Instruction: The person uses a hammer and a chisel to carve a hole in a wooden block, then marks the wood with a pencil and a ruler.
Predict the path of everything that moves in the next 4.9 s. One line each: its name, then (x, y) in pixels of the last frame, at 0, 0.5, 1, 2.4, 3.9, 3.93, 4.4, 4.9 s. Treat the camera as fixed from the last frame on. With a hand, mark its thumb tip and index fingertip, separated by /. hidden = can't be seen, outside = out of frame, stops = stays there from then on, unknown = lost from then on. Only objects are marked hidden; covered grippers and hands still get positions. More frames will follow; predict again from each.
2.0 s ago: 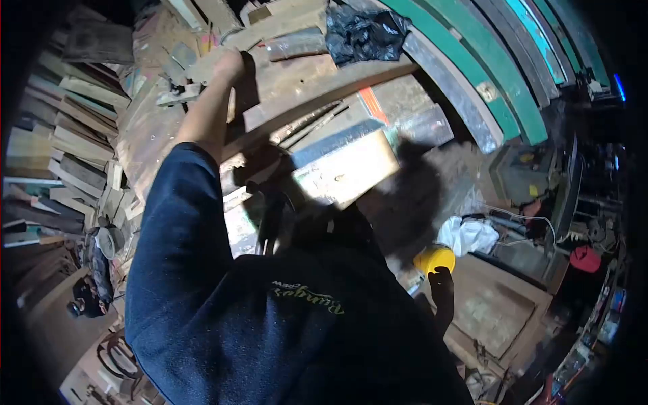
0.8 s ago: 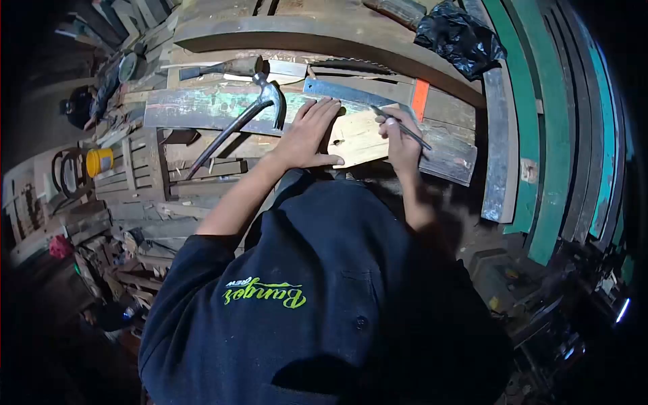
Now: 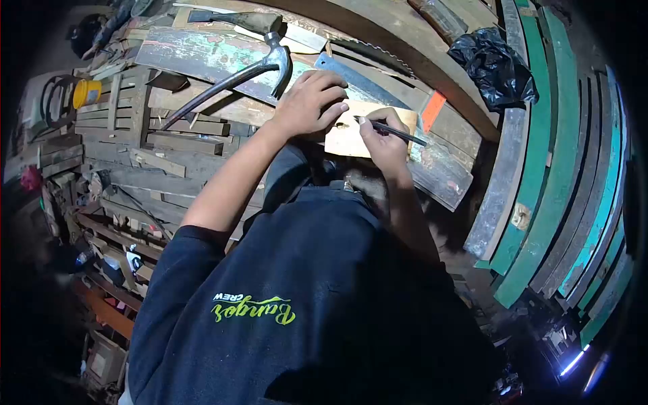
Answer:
dark pencil: (391, 131) (385, 129) (386, 130) (401, 127) (390, 138) (388, 138) (400, 137) (411, 137)
right hand: (361, 120)/(368, 121) (359, 117)/(364, 118) (358, 118)/(364, 119) (375, 112)/(381, 112) (368, 122)/(374, 123) (367, 122)/(373, 122) (382, 120)/(388, 122) (395, 119)/(401, 123)

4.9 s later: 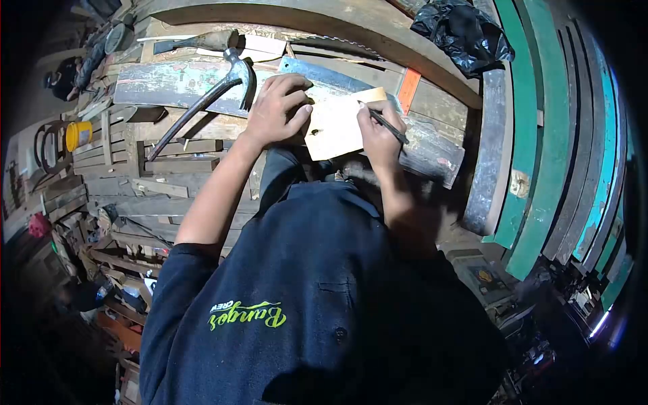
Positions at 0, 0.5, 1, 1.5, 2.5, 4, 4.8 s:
dark pencil: (384, 122) (416, 132) (413, 132) (388, 122) (392, 126) (404, 127) (404, 125)
left hand: (308, 108)/(303, 100) (313, 105)/(305, 88) (317, 148)/(320, 85) stops
right hand: (364, 107)/(371, 109) (395, 112)/(397, 115) (393, 112)/(396, 115) (366, 108)/(373, 110) (372, 107)/(378, 110) (387, 109)/(391, 111) (385, 108)/(392, 111)

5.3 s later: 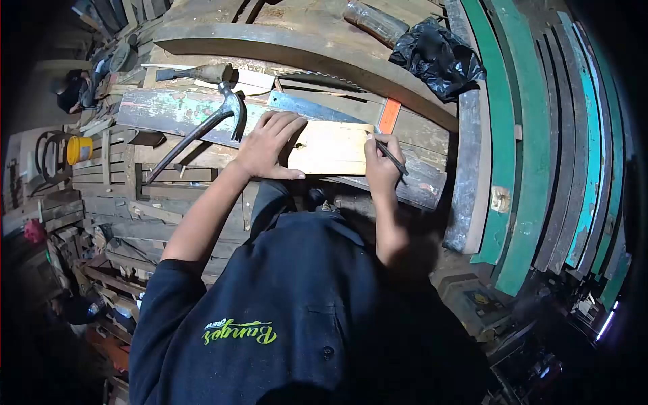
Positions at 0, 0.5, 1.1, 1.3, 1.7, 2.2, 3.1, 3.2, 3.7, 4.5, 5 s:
dark pencil: (388, 153) (388, 153) (386, 154) (386, 152) (386, 166) (385, 176) (383, 186) (383, 186) (383, 188) (373, 187) (339, 159)
right hand: (370, 137)/(375, 140) (369, 139)/(375, 141) (368, 141)/(374, 142) (368, 138)/(374, 140) (370, 151)/(373, 151) (368, 161)/(373, 162) (367, 173)/(372, 173) (367, 174)/(372, 174) (367, 174)/(372, 174) (353, 171)/(359, 170) (315, 152)/(321, 150)

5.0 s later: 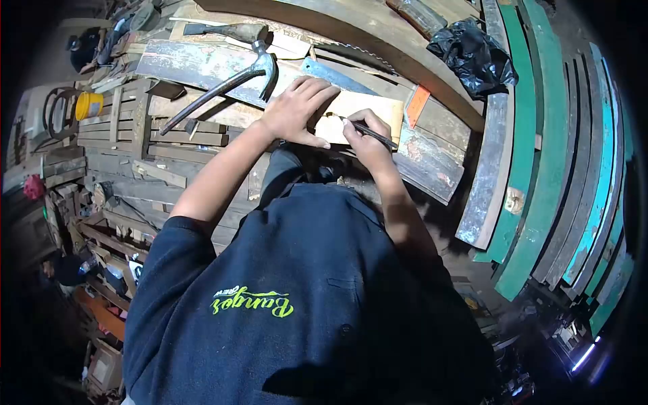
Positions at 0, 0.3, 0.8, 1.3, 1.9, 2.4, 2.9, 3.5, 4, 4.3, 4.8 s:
dark pencil: (369, 133) (368, 134) (368, 134) (367, 136) (368, 138) (367, 144) (367, 151) (368, 153) (372, 158) (387, 161) (368, 161)
right hand: (345, 123)/(352, 122) (345, 124)/(350, 122) (346, 124)/(351, 122) (347, 126)/(352, 126) (346, 130)/(352, 128) (346, 134)/(350, 133) (345, 142)/(349, 139) (345, 144)/(350, 143) (350, 146)/(355, 146) (366, 148)/(370, 148) (348, 147)/(354, 147)

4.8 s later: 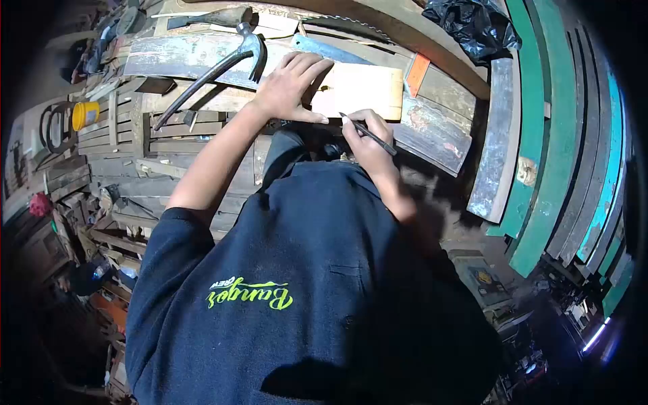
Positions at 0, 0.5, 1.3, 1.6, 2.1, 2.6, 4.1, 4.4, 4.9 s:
dark pencil: (369, 134) (379, 134) (370, 133) (395, 128) (403, 127) (413, 129) (407, 127) (409, 129) (388, 132)
right hand: (346, 121)/(353, 120) (358, 119)/(364, 118) (349, 117)/(355, 117) (378, 112)/(383, 113) (387, 110)/(391, 112) (396, 109)/(401, 112) (392, 110)/(397, 111) (392, 110)/(397, 112) (370, 114)/(377, 114)

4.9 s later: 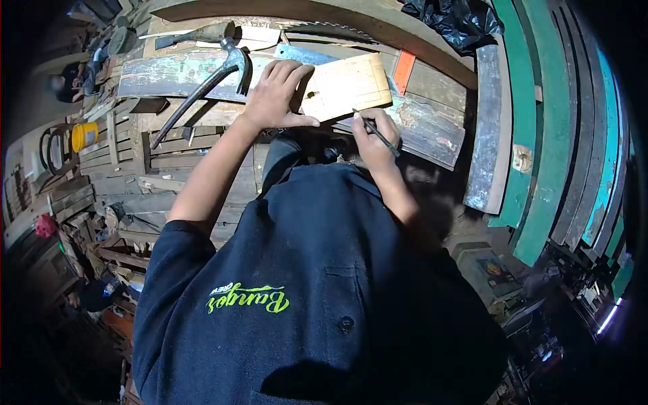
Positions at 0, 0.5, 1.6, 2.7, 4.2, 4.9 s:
dark pencil: (377, 133) (361, 138) (398, 129) (400, 149) (319, 179) (220, 167)
left hand: (317, 121)/(308, 65) (318, 122)/(310, 65) (317, 121)/(309, 66) (301, 82)/(300, 60) (300, 186)/(302, 175) (241, 156)/(241, 147)
right hand: (357, 116)/(364, 115) (341, 120)/(347, 120) (381, 111)/(387, 112) (390, 134)/(393, 123) (304, 186)/(306, 175) (345, 114)/(355, 92)

